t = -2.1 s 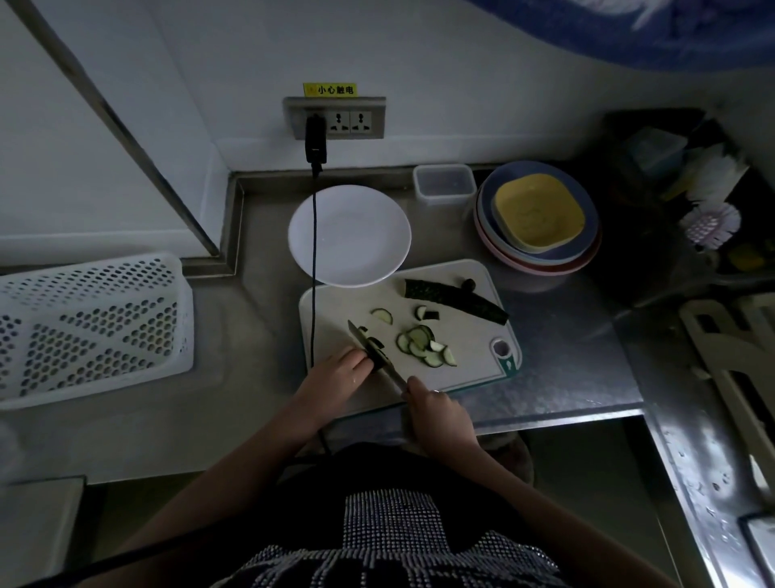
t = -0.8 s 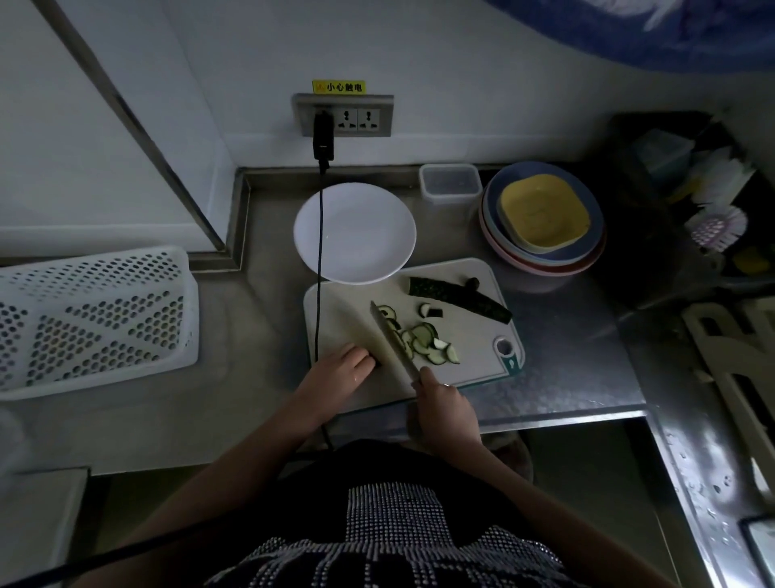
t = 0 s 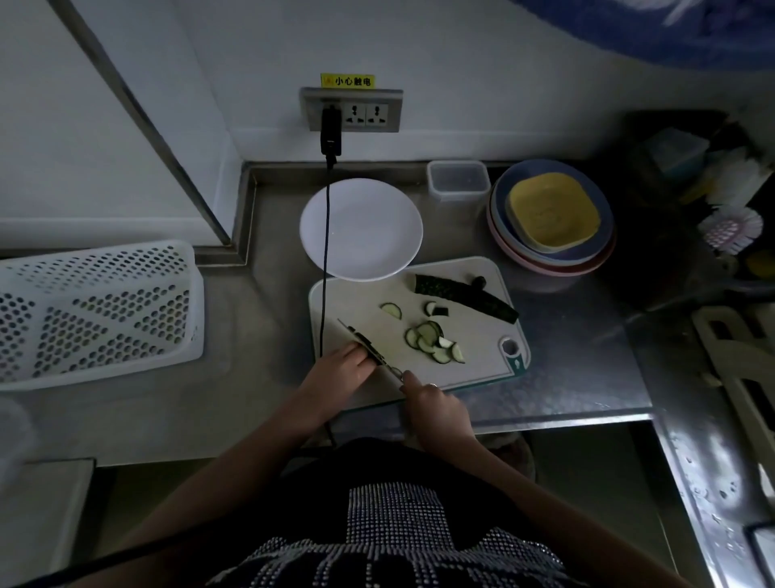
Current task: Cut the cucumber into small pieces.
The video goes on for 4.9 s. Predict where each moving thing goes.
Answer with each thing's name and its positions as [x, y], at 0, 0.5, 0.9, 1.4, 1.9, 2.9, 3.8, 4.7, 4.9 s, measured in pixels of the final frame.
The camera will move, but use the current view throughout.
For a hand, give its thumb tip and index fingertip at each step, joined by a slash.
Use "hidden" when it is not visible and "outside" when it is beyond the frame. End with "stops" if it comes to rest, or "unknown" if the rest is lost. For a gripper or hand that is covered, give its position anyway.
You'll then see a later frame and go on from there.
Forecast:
kitchen knife with black handle: [377, 356] [396, 341] [425, 317] [445, 331] [467, 342] [463, 360] [449, 371] [451, 354] [411, 336]
pile of cucumber slices: [431, 341] [431, 341] [431, 341] [433, 319] [442, 325] [433, 327] [440, 335] [423, 333] [423, 333]
left hand: [367, 369]/[374, 363] [368, 370]/[372, 368] [401, 357]/[384, 360] [427, 372]/[443, 347] [452, 362]/[461, 330] [431, 325]/[429, 265] [448, 318]/[451, 278] [356, 319]/[355, 315] [366, 379]/[362, 353]
right hand: [411, 395]/[406, 379] [426, 388]/[421, 371] [441, 359]/[446, 364] [466, 361]/[472, 344] [490, 371]/[488, 355] [503, 403]/[512, 374] [499, 394]/[505, 372] [469, 375]/[473, 361] [427, 366]/[434, 365]

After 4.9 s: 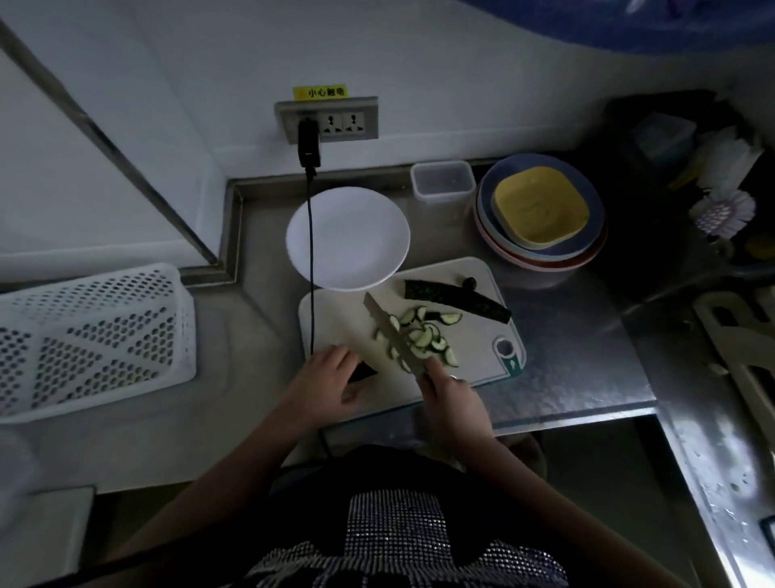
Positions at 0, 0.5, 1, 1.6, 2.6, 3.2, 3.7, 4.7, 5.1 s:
kitchen knife with black handle: [401, 344] [377, 356] [372, 367] [377, 367] stops
left hand: [359, 390]/[354, 364] [356, 393]/[360, 361] [354, 386]/[368, 365] stops
right hand: [418, 374]/[426, 372] [399, 390]/[405, 382] [401, 397]/[402, 385] [414, 404]/[407, 384] [410, 406]/[406, 385] [411, 409]/[406, 388] stops

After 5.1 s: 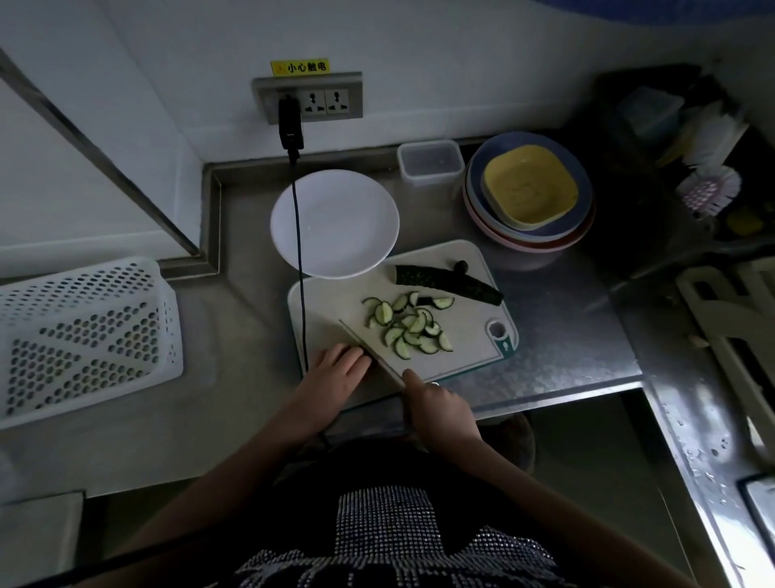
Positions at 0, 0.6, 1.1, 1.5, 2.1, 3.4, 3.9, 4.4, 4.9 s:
left hand: [352, 377]/[367, 356] [353, 378]/[368, 356] [350, 375]/[363, 358] [352, 373]/[361, 364] [350, 374]/[362, 363] [350, 375]/[360, 365] [348, 378]/[355, 370] [345, 377]/[359, 363] [344, 376]/[351, 368]

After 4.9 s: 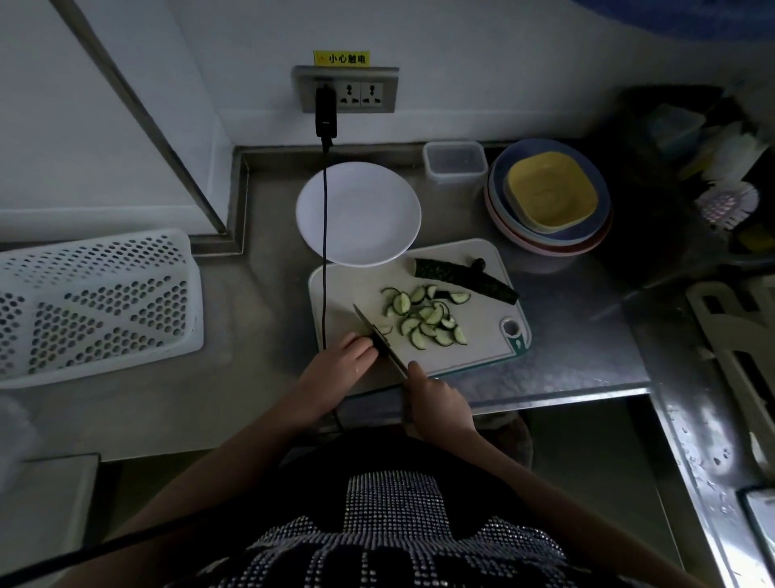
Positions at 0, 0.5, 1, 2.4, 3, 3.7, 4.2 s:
kitchen knife with black handle: [385, 346] [384, 339] [385, 342] [385, 339] [382, 344] [404, 326] [412, 325]
left hand: [361, 360]/[367, 354] [364, 362]/[372, 351] [364, 360]/[373, 350] [360, 365]/[368, 356] [360, 361]/[369, 353] [385, 367]/[375, 349] [384, 366]/[374, 348]
right hand: [419, 387]/[413, 374] [407, 375]/[413, 373] [408, 378]/[413, 375] [404, 376]/[410, 373] [410, 383]/[411, 376] [421, 364]/[427, 369] [427, 363]/[433, 369]

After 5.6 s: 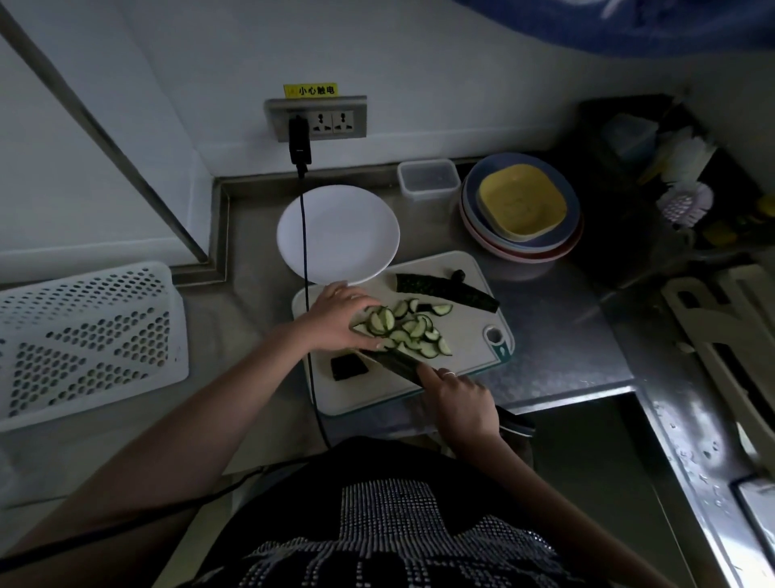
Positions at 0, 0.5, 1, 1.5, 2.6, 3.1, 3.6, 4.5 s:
kitchen knife with black handle: [395, 363] [395, 366] [391, 362] [378, 347] [364, 361] stops
left hand: [379, 344]/[380, 300] [376, 357]/[390, 300] [372, 289]/[372, 275] [342, 379]/[349, 358] [346, 382]/[360, 364] [346, 383]/[359, 364] [343, 384]/[354, 372] [342, 383]/[353, 371]
right hand: [439, 411]/[434, 388] [442, 407]/[436, 386] [431, 401]/[431, 382] [402, 380]/[408, 380] [393, 393]/[394, 385] [406, 399]/[396, 385] [390, 387]/[398, 388] [387, 392]/[392, 389]

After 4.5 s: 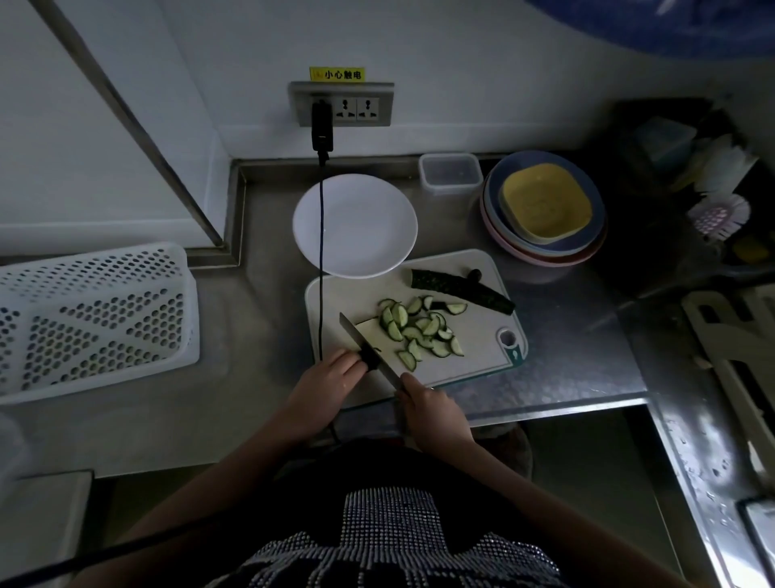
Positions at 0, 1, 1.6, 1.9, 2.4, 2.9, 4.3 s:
kitchen knife with black handle: [375, 356] [380, 352] [379, 353] [374, 355] [374, 361] [391, 346] [371, 355]

